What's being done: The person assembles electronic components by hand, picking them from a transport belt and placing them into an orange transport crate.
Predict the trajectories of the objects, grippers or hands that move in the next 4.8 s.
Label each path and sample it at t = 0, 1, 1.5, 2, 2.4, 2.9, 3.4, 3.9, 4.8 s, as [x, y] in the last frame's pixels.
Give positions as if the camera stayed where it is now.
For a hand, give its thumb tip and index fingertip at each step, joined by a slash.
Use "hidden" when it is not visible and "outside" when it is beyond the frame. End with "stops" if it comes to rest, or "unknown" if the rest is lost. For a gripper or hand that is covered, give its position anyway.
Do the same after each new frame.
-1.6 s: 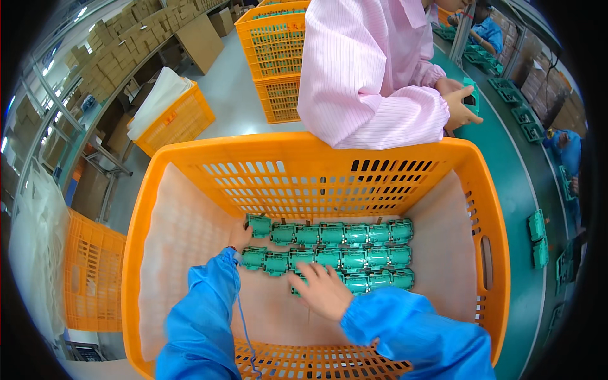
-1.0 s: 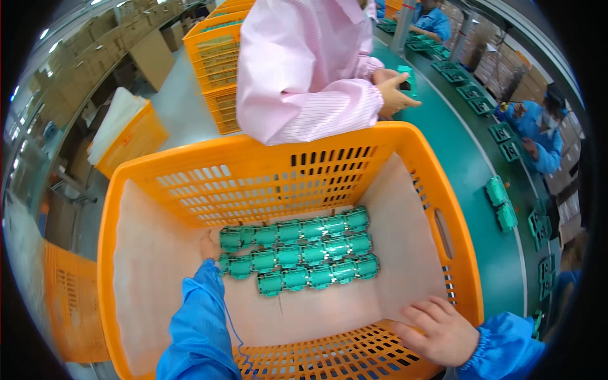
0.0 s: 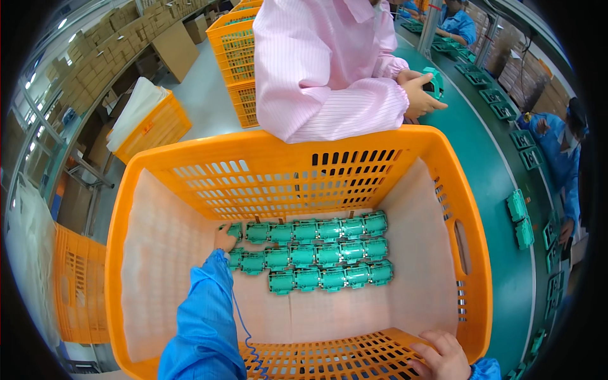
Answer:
green plastic housing with ribbon cable: hidden [537, 336] hidden hidden hidden hidden [530, 324] [542, 313] [542, 313]

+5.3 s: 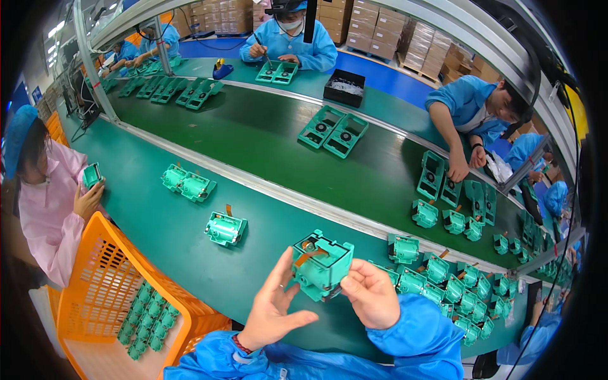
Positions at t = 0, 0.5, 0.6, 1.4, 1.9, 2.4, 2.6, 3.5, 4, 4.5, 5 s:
green plastic housing with ribbon cable: [321, 266] [310, 289] [301, 273] [268, 243] stops
green plastic housing with ribbon cable: [425, 213] [425, 213] [425, 213] [374, 244] [347, 277] [345, 284] [343, 286] [342, 295] [343, 299] [349, 302] [351, 301]
left hand: [318, 311]/[290, 248] [269, 288]/[314, 268] [288, 283]/[285, 246] [330, 285]/[311, 237] [322, 310]/[309, 256] [323, 322]/[308, 269] [323, 326]/[307, 276] [318, 338]/[297, 294] [318, 340]/[297, 297] [322, 340]/[307, 296] [319, 336]/[302, 292]
right hand: [344, 285]/[333, 266] [335, 322]/[349, 269] [362, 311]/[368, 263] [374, 268]/[385, 219] [375, 286]/[363, 253] [368, 295]/[360, 261] [368, 295]/[360, 263] [367, 307]/[356, 271] [365, 310]/[356, 276] [366, 313]/[359, 279] [369, 310]/[360, 279]

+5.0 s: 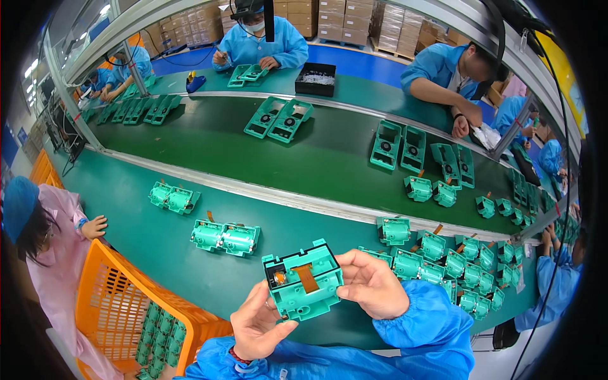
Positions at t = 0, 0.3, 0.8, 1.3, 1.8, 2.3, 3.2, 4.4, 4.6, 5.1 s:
green plastic housing with ribbon cable: [303, 281] [310, 276] [285, 285] [278, 246] [269, 244] stops
green plastic housing with ribbon cable: [418, 188] [418, 188] [418, 188] [418, 188] [373, 222] [350, 274] [349, 272] [199, 267] [202, 262] [202, 262]
green plastic housing with ribbon cable: [444, 194] [444, 194] [444, 194] [444, 194] [444, 194] [444, 194] [444, 194] [444, 194] [428, 186] [387, 253]
left hand: [294, 323]/[265, 278] [301, 306]/[283, 254] [248, 276]/[299, 266] [290, 254]/[272, 234] [334, 276]/[310, 232] [325, 304]/[304, 251] [345, 313]/[317, 258] [205, 278]/[185, 262] [208, 271]/[184, 254] [344, 295]/[331, 248]
right hand: [338, 292]/[326, 262] [330, 289]/[319, 271] [372, 280]/[363, 259] [422, 196]/[427, 171] [376, 244]/[381, 203] [374, 277]/[358, 249] [357, 288]/[354, 265] [428, 209]/[431, 190] [426, 206]/[431, 178] [380, 282]/[375, 234]

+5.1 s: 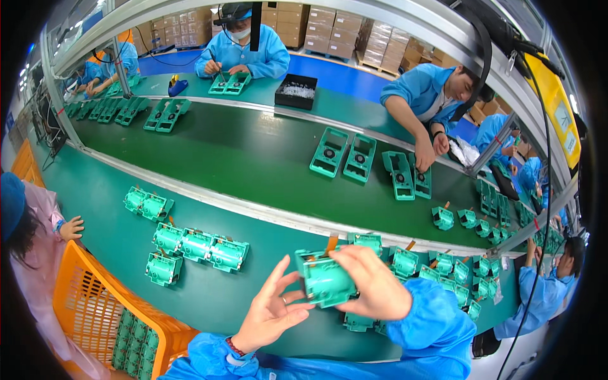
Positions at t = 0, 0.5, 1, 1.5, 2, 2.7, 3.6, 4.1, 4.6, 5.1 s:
green plastic housing with ribbon cable: [327, 276] [292, 306] [287, 301] [292, 301] [248, 309] [194, 277] stops
green plastic housing with ribbon cable: [443, 218] [443, 218] [443, 218] [443, 218] [443, 218] [429, 216] [298, 306] [307, 305] [297, 305] [295, 307]
left hand: [303, 310]/[291, 263] [275, 328]/[261, 277] [274, 327]/[262, 277] [291, 327]/[277, 278] [235, 316]/[241, 286] [210, 293]/[185, 270] [277, 330]/[265, 282] [297, 338]/[290, 312] [306, 341]/[304, 336] [309, 342]/[301, 333]
right hand: [341, 298]/[335, 252] [331, 302]/[319, 276] [328, 302]/[309, 281] [310, 326]/[310, 302] [346, 334]/[349, 312] [429, 234]/[438, 209] [336, 312]/[318, 286] [324, 325]/[323, 300] [319, 337]/[318, 307] [314, 342]/[316, 306]

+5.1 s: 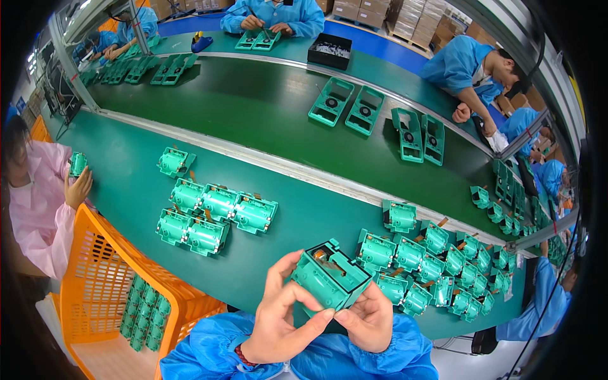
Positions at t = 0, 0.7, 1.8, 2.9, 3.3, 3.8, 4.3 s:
green plastic housing with ribbon cable: [332, 276] [323, 290] [331, 287] [278, 283] [243, 252] stops
green plastic housing with ribbon cable: [391, 288] [391, 288] [391, 288] [391, 288] [390, 290] [341, 295] [332, 291]
left hand: [330, 314]/[323, 303] [334, 321]/[330, 281] [308, 321]/[277, 269] [268, 293]/[274, 262] [252, 267]/[228, 244] [326, 323]/[321, 270] [314, 308]/[304, 263]
right hand: [336, 315]/[340, 273] [344, 319]/[338, 275] [348, 308]/[354, 254] [392, 297]/[397, 280] [388, 313]/[401, 277] [344, 328]/[370, 283] [361, 301]/[355, 273]

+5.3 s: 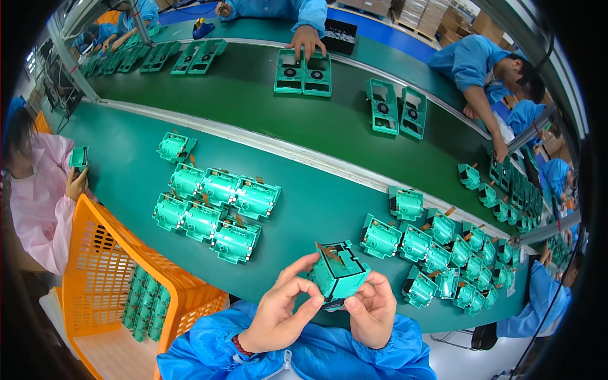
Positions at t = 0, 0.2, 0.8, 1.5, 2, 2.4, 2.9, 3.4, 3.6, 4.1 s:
green plastic housing with ribbon cable: [337, 274] [334, 272] [337, 271] [334, 271] [326, 276] [317, 282] [319, 281] [316, 278] [321, 275] [317, 283]
left hand: [322, 304]/[322, 299] [323, 304]/[323, 301] [323, 309]/[322, 306] [318, 304]/[317, 301] [322, 310]/[313, 299] [325, 317]/[321, 287] [327, 318]/[329, 296] [331, 315]/[329, 297] [332, 314]/[331, 298] [323, 317]/[337, 306]
right hand: [348, 300]/[358, 275] [346, 297]/[353, 272] [345, 298]/[355, 271] [330, 304]/[340, 278] [330, 306]/[339, 273] [341, 316]/[338, 270] [339, 319]/[341, 276] [339, 318]/[337, 274] [343, 318]/[341, 273] [346, 314]/[340, 277]

